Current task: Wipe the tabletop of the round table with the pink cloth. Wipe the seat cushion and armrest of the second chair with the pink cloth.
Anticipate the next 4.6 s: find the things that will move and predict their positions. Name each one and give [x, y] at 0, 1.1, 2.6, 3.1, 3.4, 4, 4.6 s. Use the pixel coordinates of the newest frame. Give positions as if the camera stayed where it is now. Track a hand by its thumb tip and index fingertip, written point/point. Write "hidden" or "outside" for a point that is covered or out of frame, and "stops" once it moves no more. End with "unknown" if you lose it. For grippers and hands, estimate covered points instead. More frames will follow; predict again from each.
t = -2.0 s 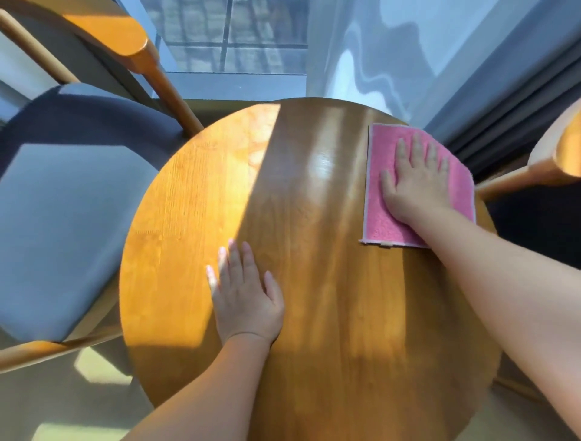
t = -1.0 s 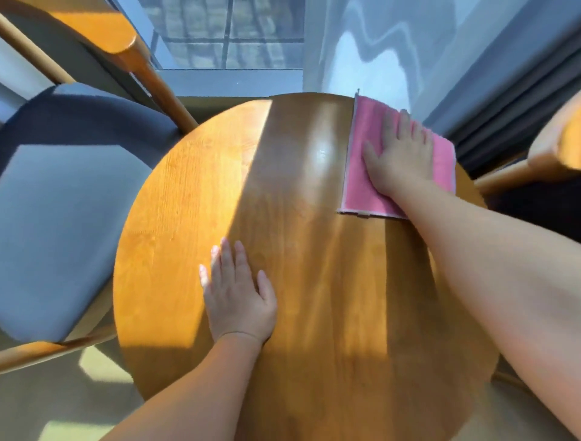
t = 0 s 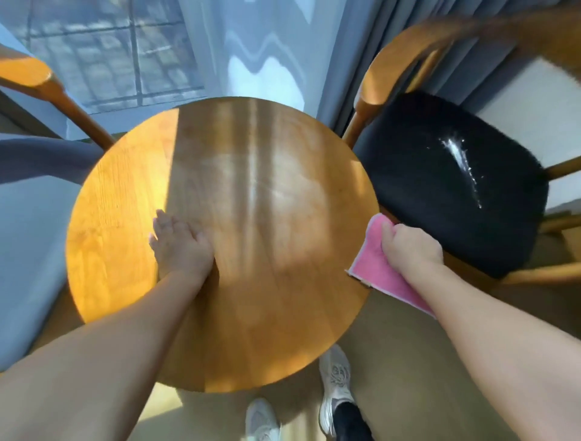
pink cloth: [389, 264] hidden outside [462, 123] [410, 113] [393, 143] [371, 153]

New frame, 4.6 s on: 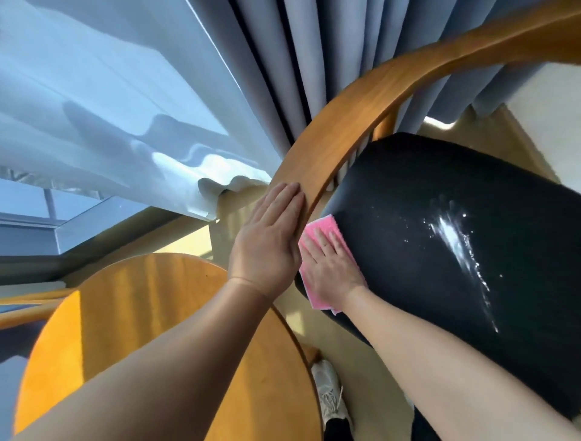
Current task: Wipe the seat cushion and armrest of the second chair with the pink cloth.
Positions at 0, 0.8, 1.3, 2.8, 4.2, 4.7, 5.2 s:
pink cloth: [325, 264] [327, 237] [352, 246] [382, 205] [403, 168] [418, 230] [409, 300]
left hand: [304, 221]/[302, 191] [304, 220]/[301, 192] [305, 228]/[313, 193] [308, 229]/[318, 188] [330, 245]/[314, 260] [331, 245]/[315, 261] [370, 284]/[360, 281]
right hand: [307, 275]/[302, 241] [309, 233]/[311, 215] [335, 241]/[340, 212] [365, 195]/[375, 168] [394, 142]/[407, 130] [402, 223]/[422, 196] [394, 289]/[411, 261]

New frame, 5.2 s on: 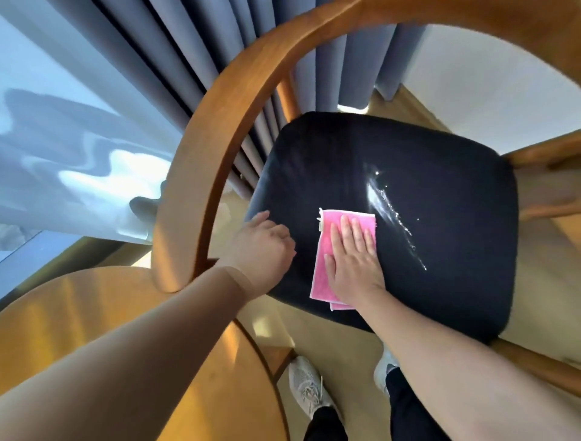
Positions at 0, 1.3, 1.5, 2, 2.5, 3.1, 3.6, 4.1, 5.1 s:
pink cloth: [345, 258] [364, 149] [380, 171] [384, 282] [384, 269] [394, 153] [415, 173] [423, 299] [438, 166]
left hand: [296, 245]/[291, 247] [291, 275]/[302, 234] [290, 274]/[302, 234] [288, 272]/[303, 234] [315, 269]/[328, 230] [325, 256]/[330, 230] [343, 248]/[349, 230] [347, 250]/[348, 229] [367, 273]/[378, 248]
right hand: [330, 252]/[339, 223] [349, 138]/[360, 115] [366, 164]/[380, 138] [370, 273]/[387, 248] [370, 257]/[382, 229] [380, 135]/[392, 115] [401, 160]/[414, 136] [406, 289]/[425, 262] [424, 148]/[431, 129]

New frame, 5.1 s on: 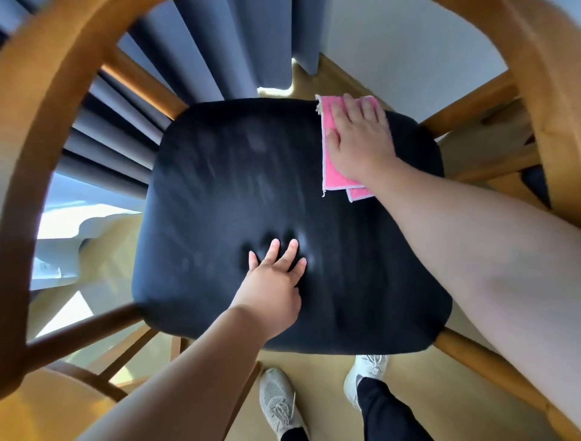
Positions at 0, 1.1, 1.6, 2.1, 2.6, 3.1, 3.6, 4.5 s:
pink cloth: [354, 145] [400, 273] [406, 168] [412, 285] [327, 283] [204, 279] [206, 299] [393, 313]
left hand: [293, 287]/[303, 254] [308, 290]/[302, 251] [308, 289]/[303, 251] [295, 294]/[296, 257] [181, 374]/[193, 343] [104, 395]/[116, 368] [107, 391]/[119, 365] [227, 399]/[241, 370]
right hand: [332, 128]/[340, 103] [388, 253]/[408, 225] [396, 140]/[409, 121] [401, 272]/[416, 245] [304, 273]/[320, 236] [172, 277]/[176, 237] [176, 307]/[174, 264] [388, 304]/[385, 280]

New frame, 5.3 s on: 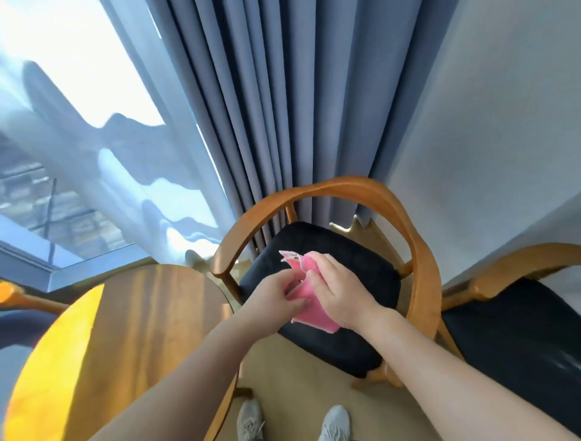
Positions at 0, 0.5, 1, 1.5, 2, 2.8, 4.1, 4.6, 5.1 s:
pink cloth: [310, 293] [266, 275] [225, 256] [220, 248] [220, 254] [232, 235] [259, 210] [261, 208] [298, 193]
left hand: [311, 296]/[315, 278] [262, 274]/[254, 271] [209, 249]/[195, 251] [204, 246]/[205, 238] [195, 269]/[200, 263] [215, 255]/[219, 254] [241, 233]/[240, 227] [253, 237]/[249, 216] [264, 227]/[257, 209]
right hand: [308, 268]/[301, 255] [276, 288]/[263, 237] [237, 258]/[226, 249] [227, 249]/[221, 237] [217, 263]/[210, 255] [224, 236]/[228, 236] [254, 206]/[257, 207] [257, 204]/[262, 205] [292, 187]/[296, 184]

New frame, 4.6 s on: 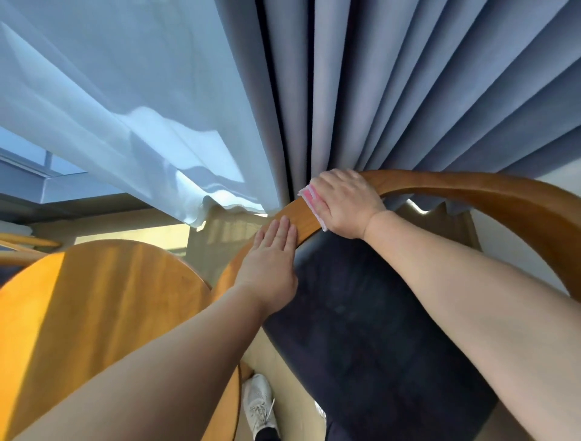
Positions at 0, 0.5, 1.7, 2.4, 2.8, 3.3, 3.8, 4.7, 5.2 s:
pink cloth: [320, 202] [398, 184] [520, 191] [561, 217] [568, 215] outside outside outside outside
left hand: [293, 262]/[294, 217] [317, 252]/[313, 208] [355, 233]/[372, 181] [494, 229]/[546, 182] [489, 232]/[552, 190] [480, 234]/[540, 192] [560, 275]/outside [537, 279]/outside [549, 295]/outside
right hand: [315, 194]/[322, 193] [394, 172]/[398, 161] [504, 211]/[524, 171] [547, 217]/[566, 183] [544, 230]/[580, 195] [578, 299]/outside [577, 308]/outside outside outside

